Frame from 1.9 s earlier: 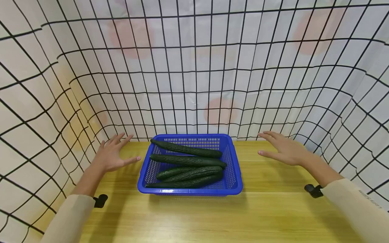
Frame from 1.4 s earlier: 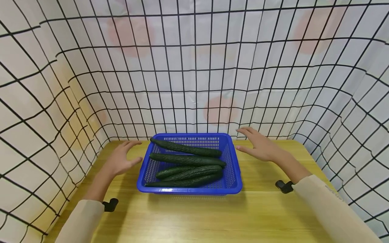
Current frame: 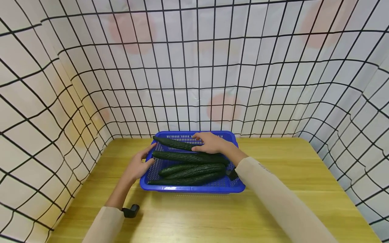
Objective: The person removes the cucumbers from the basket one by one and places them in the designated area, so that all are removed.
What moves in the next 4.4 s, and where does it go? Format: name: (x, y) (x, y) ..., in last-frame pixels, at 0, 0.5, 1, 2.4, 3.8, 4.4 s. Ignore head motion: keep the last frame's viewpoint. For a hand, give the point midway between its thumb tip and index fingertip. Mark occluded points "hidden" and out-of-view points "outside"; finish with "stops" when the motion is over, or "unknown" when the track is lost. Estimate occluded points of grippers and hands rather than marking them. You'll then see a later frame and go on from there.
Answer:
long dark green cucumber: (187, 146) (188, 146) (187, 145) (231, 134) (276, 149) (274, 153)
right hand: (195, 143) (193, 147) (192, 145) (234, 133) (274, 149) (272, 150)

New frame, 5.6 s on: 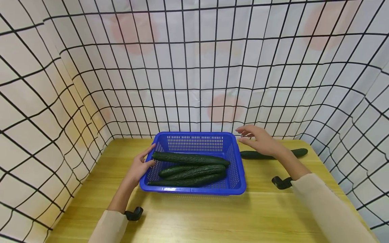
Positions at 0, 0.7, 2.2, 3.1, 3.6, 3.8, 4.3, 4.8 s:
long dark green cucumber: (191, 159) (191, 159) (189, 159) (191, 154) (195, 145) (201, 143) (225, 142) (250, 141)
right hand: (240, 135) (210, 136) (189, 159) (189, 152) (193, 145) (199, 143) (222, 142) (247, 141)

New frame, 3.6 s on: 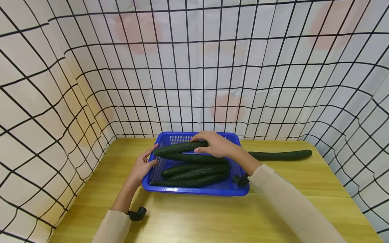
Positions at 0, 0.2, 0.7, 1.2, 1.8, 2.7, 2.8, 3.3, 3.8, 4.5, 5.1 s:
long dark green cucumber: (198, 145) (204, 144) (229, 142) (253, 142) (282, 147) (282, 163) stops
right hand: (195, 146) (202, 144) (225, 143) (250, 142) (279, 147) (276, 162) (275, 162) (275, 158) (266, 149) (244, 141) (217, 138)

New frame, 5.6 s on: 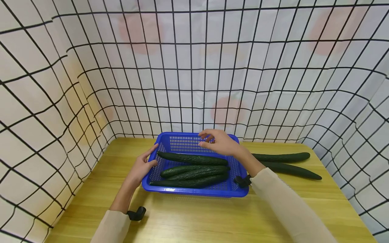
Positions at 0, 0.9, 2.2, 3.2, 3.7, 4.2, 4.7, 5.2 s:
long dark green cucumber: (193, 160) (192, 159) (195, 149) (223, 143) (245, 145) (268, 150) (287, 158) (288, 169)
right hand: (201, 140) (192, 155) (195, 148) (222, 143) (244, 145) (265, 149) (284, 157) (284, 169)

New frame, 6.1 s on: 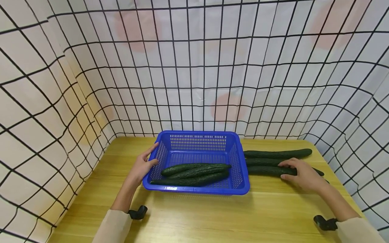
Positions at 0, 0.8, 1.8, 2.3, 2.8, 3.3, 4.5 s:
right hand: (281, 170) (251, 146) (208, 145) (198, 150) (196, 158) (197, 164) (195, 161)

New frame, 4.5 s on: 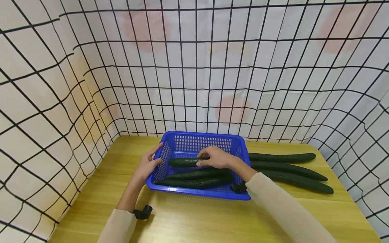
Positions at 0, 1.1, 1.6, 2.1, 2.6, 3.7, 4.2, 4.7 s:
thick dark green cucumber: (202, 163) (221, 147) (243, 151) (265, 157) (285, 162) (294, 184) (293, 186) (293, 188)
right hand: (199, 162) (217, 146) (239, 150) (260, 155) (278, 160) (286, 182) (281, 183) (281, 187)

